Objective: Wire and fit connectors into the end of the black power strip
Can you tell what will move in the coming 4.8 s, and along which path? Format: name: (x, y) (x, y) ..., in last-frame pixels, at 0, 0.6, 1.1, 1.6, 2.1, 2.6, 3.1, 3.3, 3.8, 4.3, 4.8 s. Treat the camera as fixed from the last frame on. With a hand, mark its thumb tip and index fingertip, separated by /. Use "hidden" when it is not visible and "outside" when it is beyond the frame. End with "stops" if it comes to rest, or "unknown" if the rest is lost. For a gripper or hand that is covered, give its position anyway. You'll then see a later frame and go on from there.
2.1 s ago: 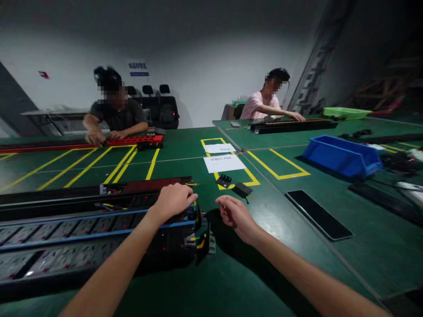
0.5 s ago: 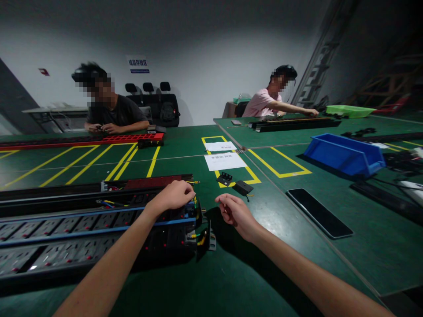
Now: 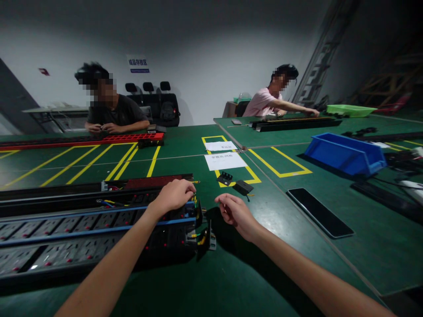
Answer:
left hand: (193, 193)/(195, 194) (191, 193)/(198, 194) (188, 194)/(199, 194) (189, 191)/(195, 196) (193, 193)/(194, 196) (195, 193)/(194, 194) (192, 195)/(195, 193) (192, 194)/(195, 195) (193, 194)/(196, 190) (192, 192)/(192, 192) (191, 181)/(186, 187)

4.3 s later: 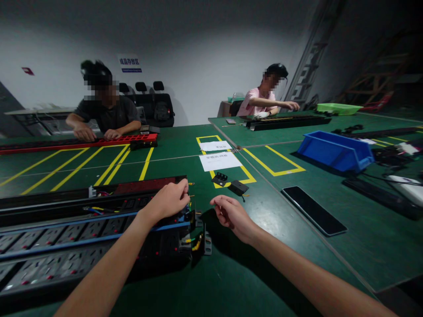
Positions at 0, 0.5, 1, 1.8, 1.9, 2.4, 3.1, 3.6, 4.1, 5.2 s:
flat black end cap: (238, 188) (238, 188) (238, 188) (238, 188) (237, 187) (235, 186) (226, 193) (219, 197) (216, 198) (215, 199)
left hand: (185, 195)/(186, 195) (185, 184)/(179, 190) (175, 193)/(173, 191) (176, 192)/(175, 194) stops
right hand: (214, 200)/(212, 204) (214, 200)/(212, 205) (215, 199)/(212, 205) (220, 194)/(217, 199) (229, 187)/(227, 192) (241, 183)/(240, 185) (224, 193)/(218, 187) (222, 197)/(216, 190) (221, 199)/(218, 202) (218, 207)/(209, 195)

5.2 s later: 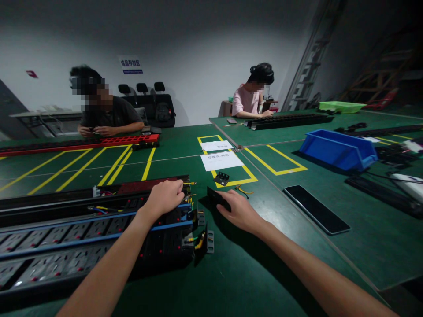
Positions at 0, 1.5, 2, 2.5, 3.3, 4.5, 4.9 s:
flat black end cap: (217, 198) (200, 202) (192, 203) (190, 202) (190, 202) (195, 211) (195, 211)
left hand: (179, 192)/(178, 194) (188, 196)/(187, 198) (188, 195)/(187, 197) (186, 194)/(186, 195) stops
right hand: (220, 206)/(211, 194) (211, 208)/(196, 190) (207, 208)/(191, 193) (207, 208)/(189, 193) (208, 206)/(190, 194) (213, 189)/(208, 193) (237, 189)/(239, 184)

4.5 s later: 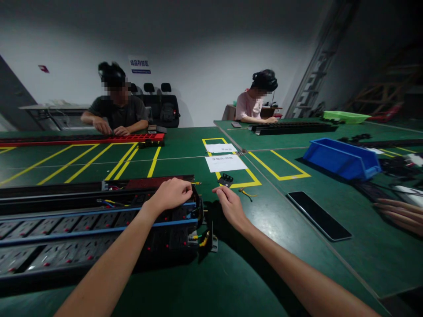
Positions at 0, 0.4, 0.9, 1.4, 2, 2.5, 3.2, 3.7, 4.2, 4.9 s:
short yellow wire: (245, 193) (240, 193) (233, 194) (226, 195) (233, 193) stops
right hand: (218, 189)/(213, 193) (241, 191)/(243, 186) (244, 189)/(242, 189) (225, 186)/(225, 187) (229, 185)/(230, 186) (230, 185)/(229, 186) (229, 186)/(228, 188) stops

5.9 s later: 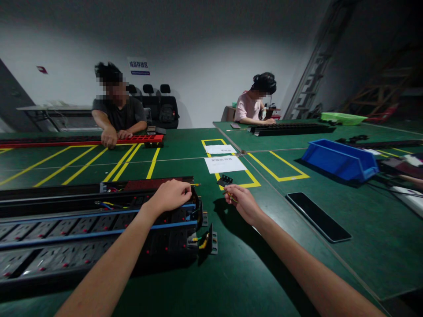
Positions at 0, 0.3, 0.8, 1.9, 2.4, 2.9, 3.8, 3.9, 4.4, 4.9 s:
short yellow wire: (231, 196) (230, 197) (229, 198) (185, 188) (192, 185) (200, 188) stops
black terminal connector block: (225, 180) (225, 180) (225, 180) (225, 180) (225, 180) (225, 180) (211, 179) (207, 180) (202, 182) (201, 182)
right hand: (226, 189)/(226, 190) (226, 189)/(226, 190) (225, 191)/(225, 190) (201, 189)/(197, 185) (202, 186)/(200, 187) (222, 174)/(218, 174) (214, 182)/(212, 186) (209, 182)/(208, 187) (204, 183)/(202, 185) (204, 183)/(202, 184)

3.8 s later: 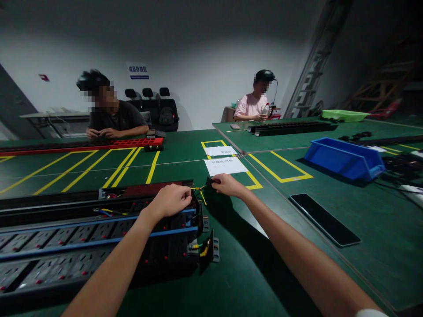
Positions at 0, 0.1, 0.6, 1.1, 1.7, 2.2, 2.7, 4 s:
black terminal connector block: (211, 182) (207, 183) (203, 185) (201, 186) stops
right hand: (215, 185)/(213, 189) (209, 185)/(209, 190) (205, 187)/(203, 188) (205, 187)/(203, 188) (201, 191)/(202, 193) stops

